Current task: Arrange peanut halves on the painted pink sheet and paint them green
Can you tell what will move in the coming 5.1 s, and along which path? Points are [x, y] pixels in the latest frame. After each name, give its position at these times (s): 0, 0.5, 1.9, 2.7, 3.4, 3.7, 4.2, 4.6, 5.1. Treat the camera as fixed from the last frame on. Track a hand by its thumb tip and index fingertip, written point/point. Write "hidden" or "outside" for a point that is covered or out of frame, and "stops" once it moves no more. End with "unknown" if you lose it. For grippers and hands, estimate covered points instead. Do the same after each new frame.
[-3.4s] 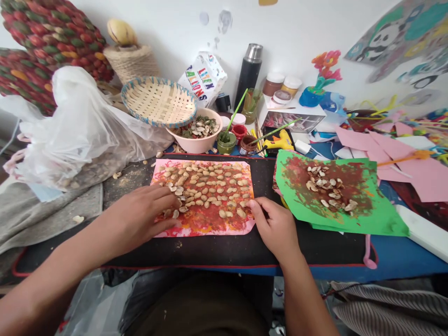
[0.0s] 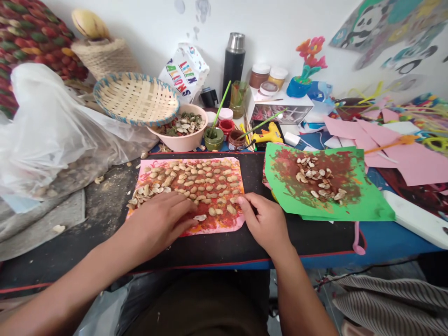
peanut shell half: [200, 217] hidden [199, 212] [204, 210] [208, 208] stops
left hand: [195, 216]/[194, 216] [202, 217]/[195, 224] [193, 218]/[188, 220] [207, 209]/[202, 214] [153, 187]/[157, 186] [166, 191]/[175, 191] [197, 205]/[196, 211] [207, 216]/[205, 217] [209, 206]/[214, 208]

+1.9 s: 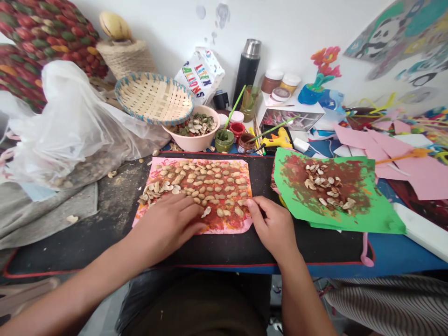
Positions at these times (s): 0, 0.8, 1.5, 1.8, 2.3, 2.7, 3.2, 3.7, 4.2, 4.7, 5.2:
peanut shell half: [206, 212] [212, 210] [216, 208] stops
peanut shell half: hidden hidden hidden hidden hidden hidden hidden hidden [215, 213] [216, 210] [204, 216]
left hand: [201, 218]/[196, 219] [214, 209]/[209, 214] [163, 184]/[166, 184] [174, 189]/[182, 189] [205, 205]/[204, 210] [215, 217]/[213, 218] [217, 207]/[221, 209] [218, 210]/[217, 215] [214, 214]/[213, 215] [219, 210]/[214, 212] [203, 204]/[200, 205]

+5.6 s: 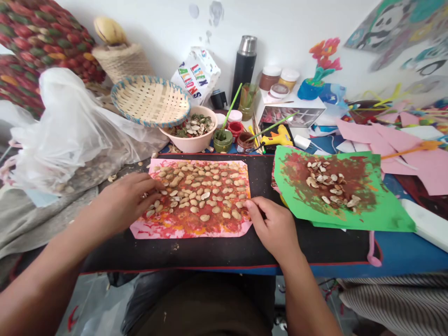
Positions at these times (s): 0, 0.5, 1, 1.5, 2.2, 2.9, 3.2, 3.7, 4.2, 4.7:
left hand: [158, 192]/[160, 191] [161, 192]/[161, 194] [188, 214]/[189, 218] [187, 216]/[190, 220] [185, 220]/[189, 225] [146, 198]/[146, 201] [152, 184]/[155, 185] [166, 188]/[164, 192] [165, 183]/[165, 184] [175, 192]/[173, 197]

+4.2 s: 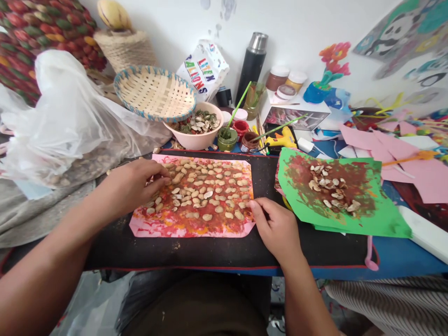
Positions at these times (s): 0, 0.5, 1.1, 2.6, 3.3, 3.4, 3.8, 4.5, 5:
pale hollow peanut shell: [208, 194] [208, 194] [208, 194] [212, 194] [143, 170] stops
left hand: [168, 179]/[167, 181] [178, 190]/[175, 195] [176, 187]/[174, 188] [208, 194]/[201, 198] [123, 167]/[126, 170] [133, 177]/[136, 178] [173, 203]/[181, 203] [177, 200]/[179, 201] [197, 205]/[199, 209]

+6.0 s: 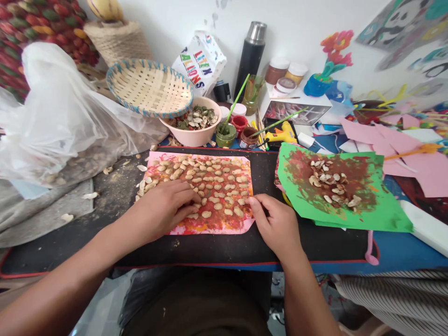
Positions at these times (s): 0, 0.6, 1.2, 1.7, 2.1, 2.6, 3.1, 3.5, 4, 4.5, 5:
left hand: [196, 205]/[197, 208] [191, 212]/[190, 217] [163, 199]/[166, 200] [160, 205]/[156, 205] [170, 209]/[169, 211] [145, 196]/[147, 196] [161, 197]/[160, 198] [167, 203]/[163, 206] [166, 202]/[164, 205] [186, 217]/[181, 220] [142, 206]/[150, 209]

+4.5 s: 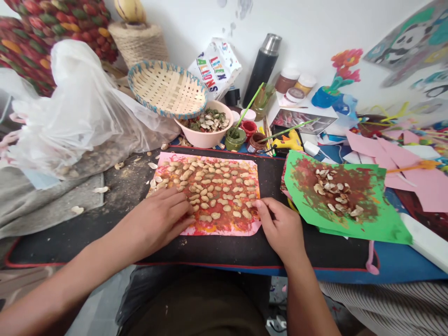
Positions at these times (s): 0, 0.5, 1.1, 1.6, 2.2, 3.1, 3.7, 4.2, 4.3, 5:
left hand: [195, 216]/[189, 220] [153, 203]/[158, 206] [175, 205]/[176, 209] [175, 211]/[180, 212] [151, 195]/[152, 195] [175, 208]/[173, 208] [146, 199]/[145, 202] [159, 202]/[160, 206] [160, 202]/[160, 207] [154, 201]/[152, 202]

